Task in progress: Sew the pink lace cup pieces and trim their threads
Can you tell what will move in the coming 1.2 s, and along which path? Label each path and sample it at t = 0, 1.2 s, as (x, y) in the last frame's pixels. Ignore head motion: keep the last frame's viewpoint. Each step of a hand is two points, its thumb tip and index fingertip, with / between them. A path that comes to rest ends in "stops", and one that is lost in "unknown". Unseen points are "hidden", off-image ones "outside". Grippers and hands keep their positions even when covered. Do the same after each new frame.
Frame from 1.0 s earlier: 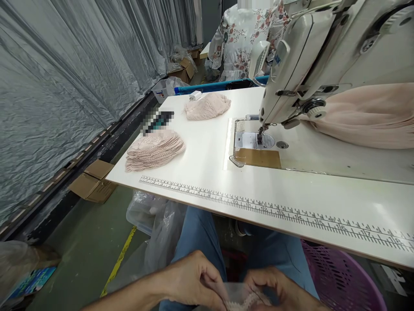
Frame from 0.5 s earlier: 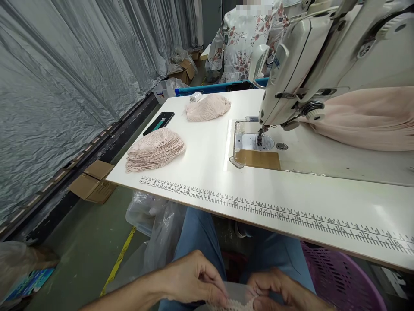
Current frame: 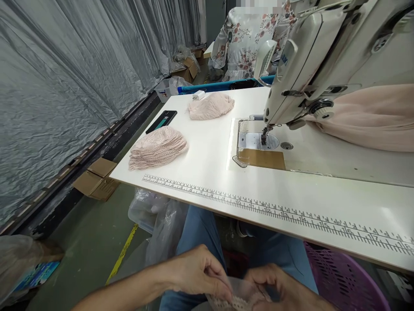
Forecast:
pink lace cup with mesh lining: (237, 298) (244, 293)
left hand: (242, 306)/(236, 298) outside/(239, 295)
right hand: (246, 310)/(245, 307) (251, 290)/(260, 309)

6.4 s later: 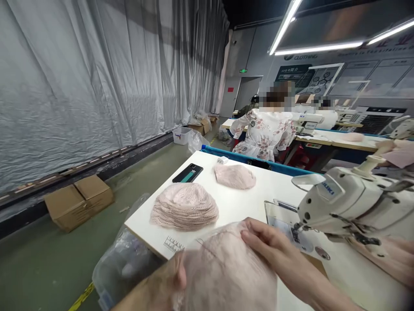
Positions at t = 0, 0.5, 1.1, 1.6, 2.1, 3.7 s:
pink lace cup with mesh lining: (226, 272) (237, 175) stops
pink lace cup piece: (184, 200) (184, 200) (184, 200) (185, 203) (181, 196) (286, 268)
left hand: (192, 277)/(222, 261) (228, 160)/(224, 158) (210, 207)/(211, 203) (199, 192)/(202, 192) (190, 175)/(187, 178) (304, 275)/(305, 270)
right hand: (244, 229)/(252, 250) (247, 158)/(248, 158) (218, 190)/(217, 193) (208, 201)/(205, 202) (202, 202)/(204, 212) outside/(398, 310)

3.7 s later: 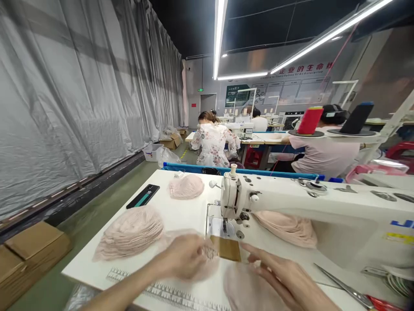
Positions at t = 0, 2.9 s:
pink lace cup piece: (189, 254) (198, 246)
left hand: (207, 255)/(209, 251) (305, 280)/(293, 244)
right hand: (268, 269)/(250, 256) (321, 247)/(318, 259)

